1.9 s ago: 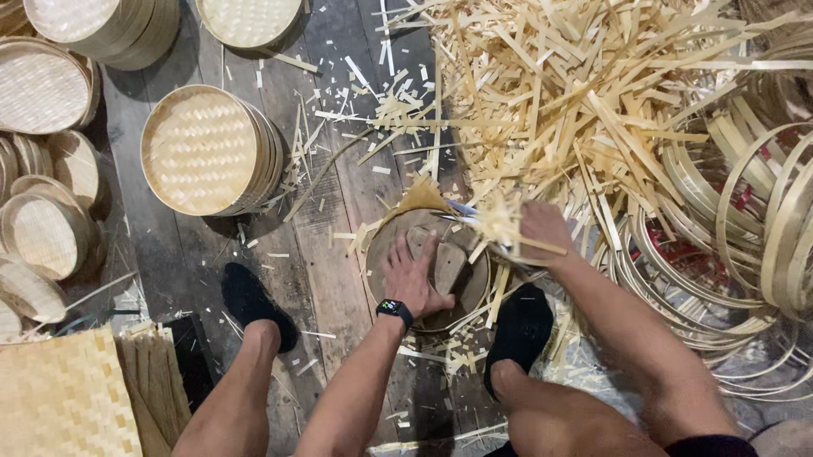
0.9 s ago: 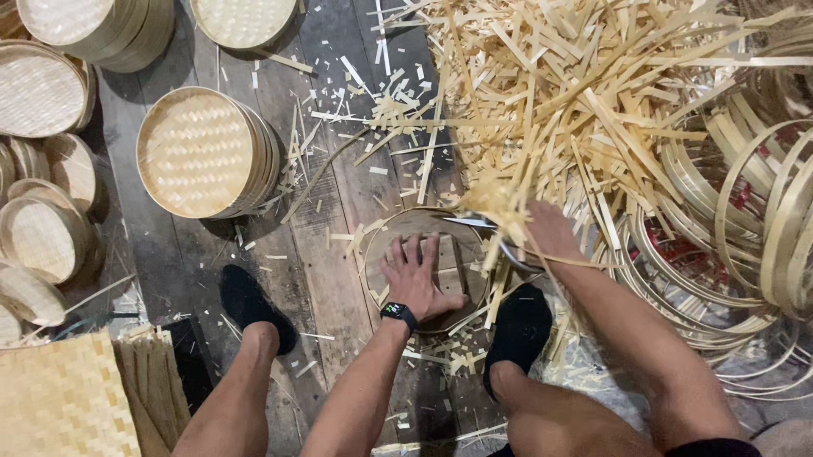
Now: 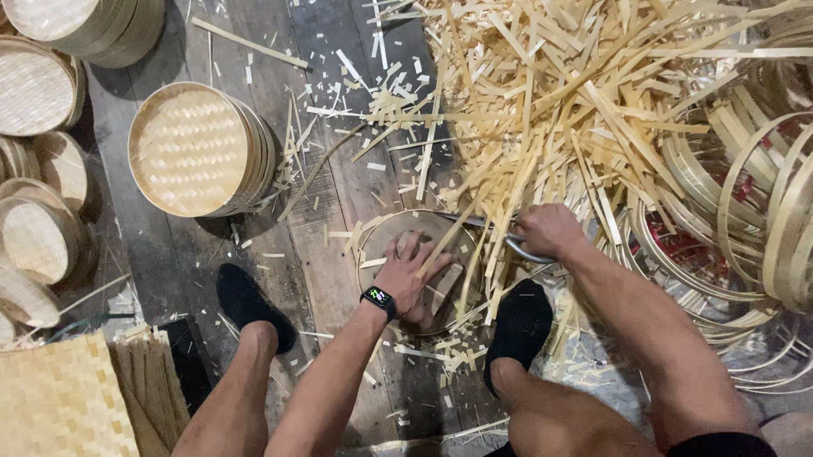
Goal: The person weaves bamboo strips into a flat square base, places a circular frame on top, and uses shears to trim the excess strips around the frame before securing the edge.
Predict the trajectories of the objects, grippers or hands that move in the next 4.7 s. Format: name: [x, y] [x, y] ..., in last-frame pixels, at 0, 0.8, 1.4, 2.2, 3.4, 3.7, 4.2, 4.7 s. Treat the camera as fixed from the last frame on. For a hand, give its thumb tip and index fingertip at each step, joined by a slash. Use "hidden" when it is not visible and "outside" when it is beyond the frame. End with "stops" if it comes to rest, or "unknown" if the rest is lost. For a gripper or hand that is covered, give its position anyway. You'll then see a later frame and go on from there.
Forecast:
large metal shears: [498, 231] [604, 110] [583, 183] [544, 200] stops
round wooden mold: [419, 270] [422, 273] [419, 273] [436, 280] [427, 275] [427, 265] [428, 259] [427, 236]
round woven bamboo tray: [419, 272] [422, 274] [420, 274] [437, 281] [426, 276] [426, 266] [427, 260] [411, 231]
bunch of bamboo strip offcuts: [508, 197] [577, 95] [532, 117] hidden hidden hidden hidden hidden
left hand: [422, 296]/[448, 255] [425, 286]/[452, 255] [418, 307]/[454, 252] [448, 218]/[437, 216] [363, 263]/[365, 263] [383, 293]/[392, 297] [418, 314]/[413, 307] [389, 300]/[380, 261]
right hand: [517, 236]/[533, 233] [582, 130]/[580, 135] [568, 188]/[583, 195] [482, 263]/[490, 265] [484, 273]/[485, 275] [478, 284]/[479, 288] [478, 283]/[475, 278] [434, 286]/[482, 204]

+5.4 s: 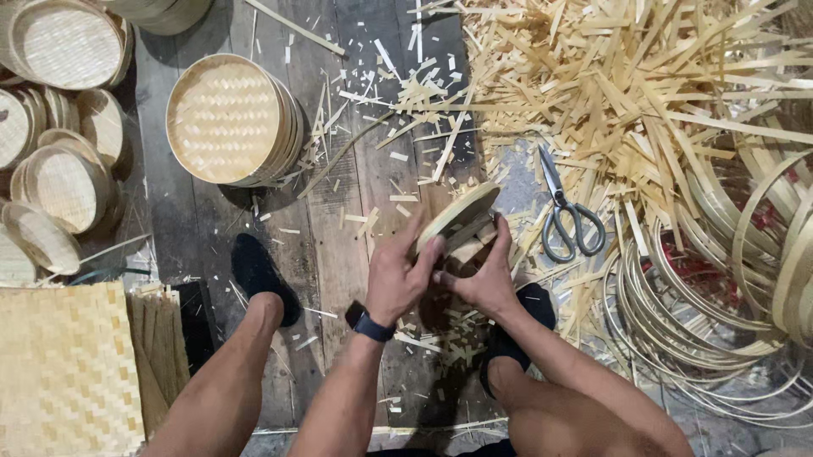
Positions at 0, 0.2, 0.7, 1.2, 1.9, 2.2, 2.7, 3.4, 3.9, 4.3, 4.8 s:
round wooden mold: [462, 228] [466, 227] [475, 245] [450, 244] [435, 236] [428, 232] [418, 226] stops
round woven bamboo tray: [453, 216] [460, 209] [451, 232] [347, 232] [420, 237] [417, 234] [309, 118] [212, 106] [213, 105] stops
left hand: [434, 237]/[426, 210] [440, 230]/[436, 205] [409, 242]/[412, 236] [259, 210]/[285, 208] [357, 197]/[359, 194] [473, 284]/[471, 252] [308, 196]/[320, 185] [264, 169]/[258, 146] [259, 166]/[261, 145] [239, 163]/[234, 140] [155, 344]/[110, 350]
right hand: [436, 277]/[503, 215] [434, 273]/[504, 214] [466, 282]/[504, 215] [489, 258]/[469, 243] [490, 286]/[494, 286] [492, 283]/[496, 281] [492, 276]/[495, 274] [491, 273]/[495, 273] [495, 275]/[497, 273] [499, 271]/[501, 270] [500, 269]/[505, 268]

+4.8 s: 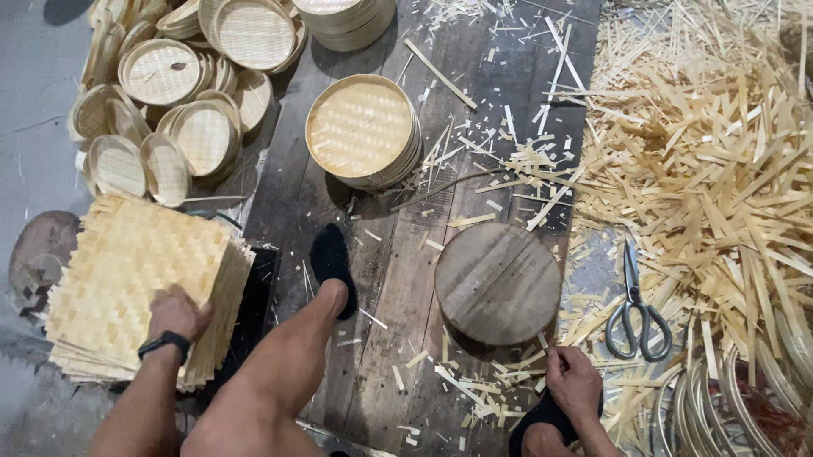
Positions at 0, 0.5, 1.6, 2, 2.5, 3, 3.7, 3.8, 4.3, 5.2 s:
square woven bamboo mat: [137, 279] [147, 283] [506, 287] [503, 280] [503, 281] [509, 283] [507, 289] [509, 289] [521, 291] [521, 291]
thin bamboo hoop: hidden hidden hidden hidden hidden hidden hidden outside outside [570, 332]
left hand: [213, 301]/[175, 291] [202, 299]/[196, 292] [445, 277]/[435, 262] [438, 272]/[432, 270] [440, 270]/[427, 255] [490, 343]/[497, 349] [496, 339]/[496, 343] [511, 349]/[502, 351] [568, 412]/[556, 406] [450, 257]/[462, 288]
right hand: [551, 351]/[555, 353] [549, 344]/[552, 343] [553, 308]/[556, 297] [554, 304]/[563, 293] [552, 302]/[564, 297] [554, 303]/[568, 298] outside outside outside [753, 310]/[698, 300]

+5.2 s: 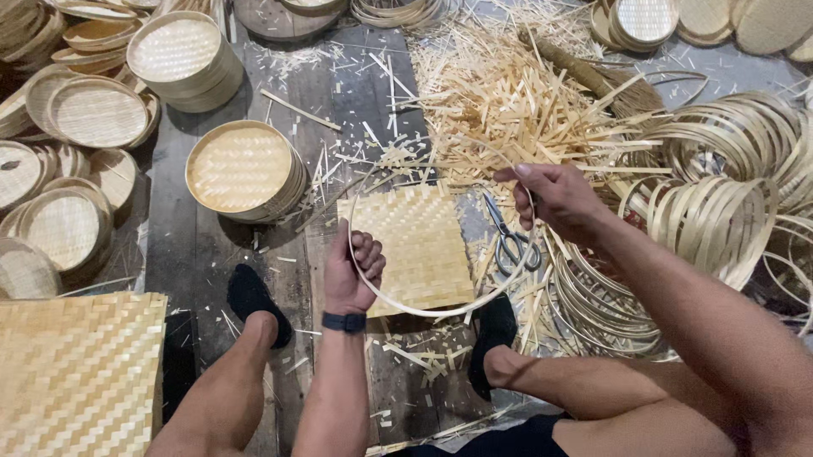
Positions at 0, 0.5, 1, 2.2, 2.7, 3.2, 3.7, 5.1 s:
thin bamboo hoop: [441, 237] [443, 253] [450, 278] [487, 345] [417, 205] [421, 234] [428, 250] [418, 239]
left hand: [339, 222]/[357, 243] [342, 220]/[342, 249] [392, 234]/[402, 246] [400, 218]/[406, 266] [323, 210]/[344, 217] [327, 208]/[336, 235] [347, 211]/[347, 236] [336, 231]/[351, 246]
right hand: [519, 170]/[498, 184] [496, 185]/[480, 200] [452, 219]/[447, 205] [420, 265]/[429, 258] [508, 174]/[488, 181] [505, 180]/[478, 197] [495, 193]/[478, 216] [490, 202]/[471, 211]

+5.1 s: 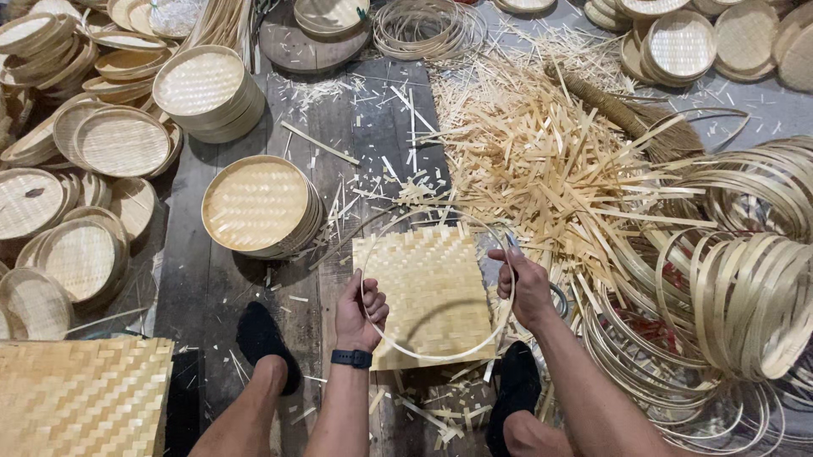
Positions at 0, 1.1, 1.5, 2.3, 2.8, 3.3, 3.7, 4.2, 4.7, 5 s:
thin bamboo hoop: [437, 283] [421, 298] [420, 293] [419, 302] [421, 303] [420, 304] [421, 304] stops
left hand: [355, 271]/[368, 287] [365, 303]/[359, 299] [366, 303]/[359, 296] [365, 304]/[358, 302] [366, 306]/[358, 302] [365, 307]/[359, 305] [369, 308]/[362, 305] [410, 251]/[407, 243] stops
right hand: [513, 249]/[492, 255] [472, 283]/[477, 272] [471, 277]/[476, 273] [469, 286]/[474, 279] [471, 289]/[477, 281] [473, 290]/[476, 284] [445, 310]/[458, 277] [406, 365]/[404, 313] stops

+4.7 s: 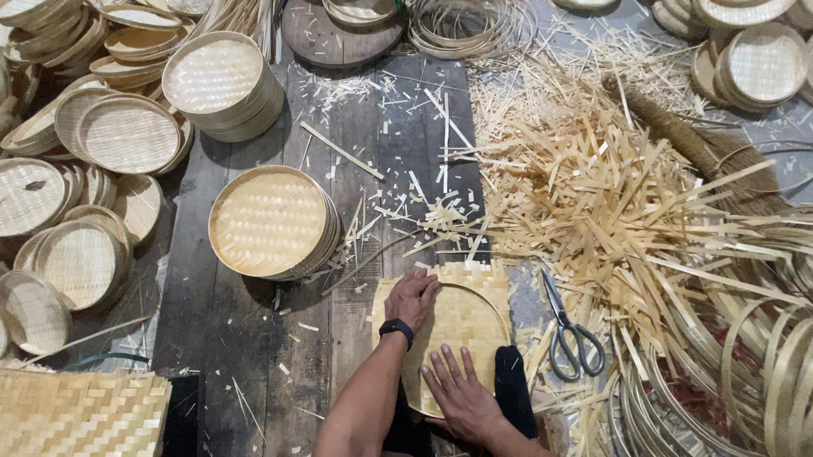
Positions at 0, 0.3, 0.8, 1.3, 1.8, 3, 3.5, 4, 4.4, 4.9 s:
square woven bamboo mat: [443, 338] [445, 337] [446, 339] [446, 339] [445, 337] [439, 358] stops
left hand: [437, 286]/[434, 278] [436, 285]/[433, 278] [438, 288]/[436, 280] [439, 287]/[434, 281] [436, 288]/[433, 282] [436, 281]/[431, 293] [434, 278]/[428, 287] [397, 301]/[394, 315] [398, 303]/[388, 312] [386, 302]/[389, 322]
right hand: [425, 418]/[426, 366] [426, 416]/[425, 363] [428, 416]/[428, 364] [429, 416]/[426, 365] [424, 410]/[425, 367] [477, 293]/[482, 315] [462, 286]/[475, 289] [416, 283]/[431, 285] stops

